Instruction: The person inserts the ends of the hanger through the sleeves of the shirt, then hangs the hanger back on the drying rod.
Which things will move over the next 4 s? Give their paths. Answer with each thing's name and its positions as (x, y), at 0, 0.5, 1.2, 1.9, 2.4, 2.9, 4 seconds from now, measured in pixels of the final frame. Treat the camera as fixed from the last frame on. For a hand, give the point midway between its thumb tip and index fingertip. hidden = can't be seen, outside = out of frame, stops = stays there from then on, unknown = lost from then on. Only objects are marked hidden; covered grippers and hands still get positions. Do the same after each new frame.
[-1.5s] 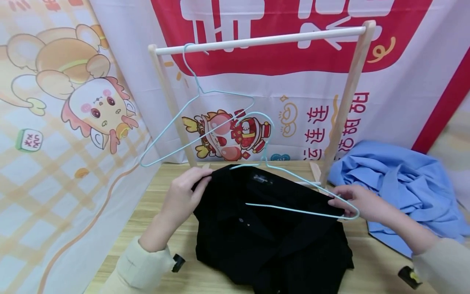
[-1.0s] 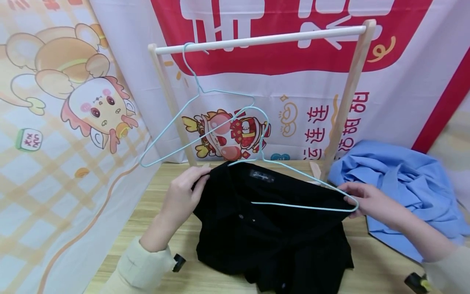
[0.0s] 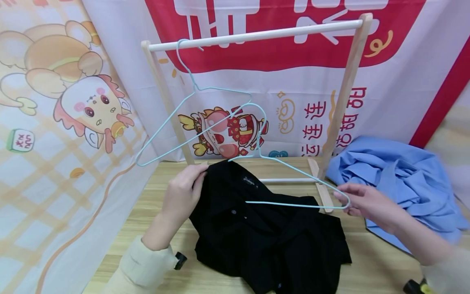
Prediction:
black collared shirt: (268, 233) (268, 234) (267, 234) (269, 231) (271, 226) (275, 221) (283, 222)
light teal wire hanger: (261, 158) (260, 159) (259, 162) (256, 158) (250, 155) (248, 146) (268, 165)
left hand: (203, 169) (202, 169) (202, 172) (198, 170) (194, 169) (192, 165) (214, 179)
right hand: (328, 194) (307, 205) (304, 213) (316, 202) (334, 187) unknown

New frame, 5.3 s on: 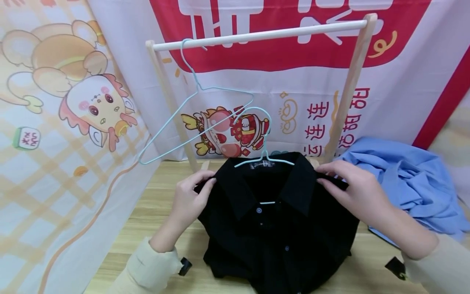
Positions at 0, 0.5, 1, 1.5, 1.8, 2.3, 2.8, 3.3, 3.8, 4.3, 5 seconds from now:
black collared shirt: (279, 227) (277, 221) (281, 200) (306, 183) (322, 160) (316, 157) (315, 161) (313, 166) stops
light teal wire hanger: (265, 159) (268, 150) (283, 117) (324, 89) (351, 59) (333, 59) (322, 72) (315, 81) stops
left hand: (212, 178) (210, 163) (212, 133) (228, 131) (216, 130) (191, 128) (205, 146) (231, 174) (241, 189) (267, 183) (350, 201)
right hand: (311, 174) (322, 166) (345, 138) (384, 114) (409, 87) (391, 78) (373, 85) (365, 96) (365, 101) (382, 98) (415, 123)

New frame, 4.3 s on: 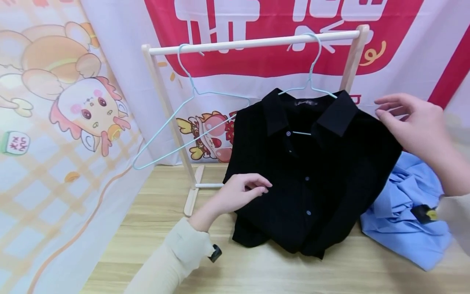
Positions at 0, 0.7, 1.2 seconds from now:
light blue shirt: (402, 206) (402, 206) (427, 213)
left hand: (264, 187) (345, 205) (391, 213)
right hand: (373, 104) (404, 129) (401, 154)

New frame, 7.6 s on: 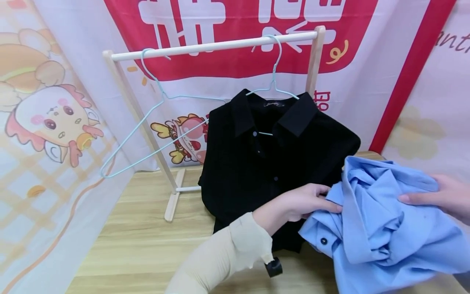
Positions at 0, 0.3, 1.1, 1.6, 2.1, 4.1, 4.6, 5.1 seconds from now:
black collared shirt: (274, 163) (274, 163) (274, 163) (274, 163) (274, 163) (265, 151) (271, 150) (276, 149)
light teal wire hanger: (273, 89) (273, 89) (273, 89) (273, 89) (273, 89) (258, 90) (263, 89) (266, 88)
light blue shirt: (389, 225) (364, 221) (323, 245) (299, 252) (295, 255) (273, 251) (255, 251) (252, 248)
left hand: (338, 205) (317, 200) (277, 224) (257, 238) (258, 238) (237, 237) (217, 230) (213, 224)
right hand: (394, 187) (374, 189) (332, 216) (306, 235) (295, 241) (299, 163) unknown

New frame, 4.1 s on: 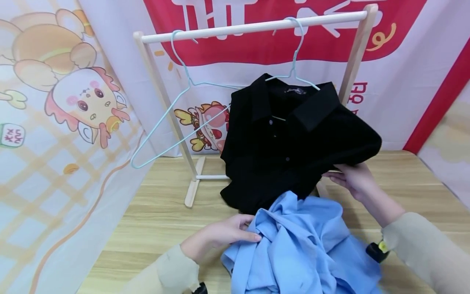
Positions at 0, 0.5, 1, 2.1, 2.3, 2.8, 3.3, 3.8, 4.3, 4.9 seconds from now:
black collared shirt: (292, 145) (297, 144) (302, 143) (301, 147) stops
light blue shirt: (295, 249) (276, 247) (272, 243) (261, 246) (257, 247) (251, 243) (251, 244) (246, 245) (248, 245) (252, 244)
left hand: (258, 231) (237, 221) (234, 216) (228, 220) (228, 220) (223, 210) (212, 210) (215, 219) (216, 220) (212, 220)

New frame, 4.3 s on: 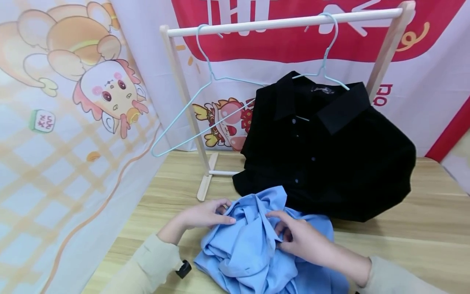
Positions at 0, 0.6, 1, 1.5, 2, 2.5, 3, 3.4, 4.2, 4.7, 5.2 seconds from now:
light blue shirt: (261, 243) (264, 243) (264, 242) (264, 242) (265, 241) (267, 237) (273, 229) (273, 235) (272, 237) (272, 237) (274, 227)
left hand: (230, 217) (225, 216) (226, 213) (231, 208) (227, 202) (225, 194) (231, 180) (240, 201) (234, 205) (226, 196) (216, 179)
right hand: (268, 229) (288, 214) (290, 224) (274, 231) (287, 216) (303, 191) (327, 171) (325, 188) (308, 215) (314, 211) (334, 189)

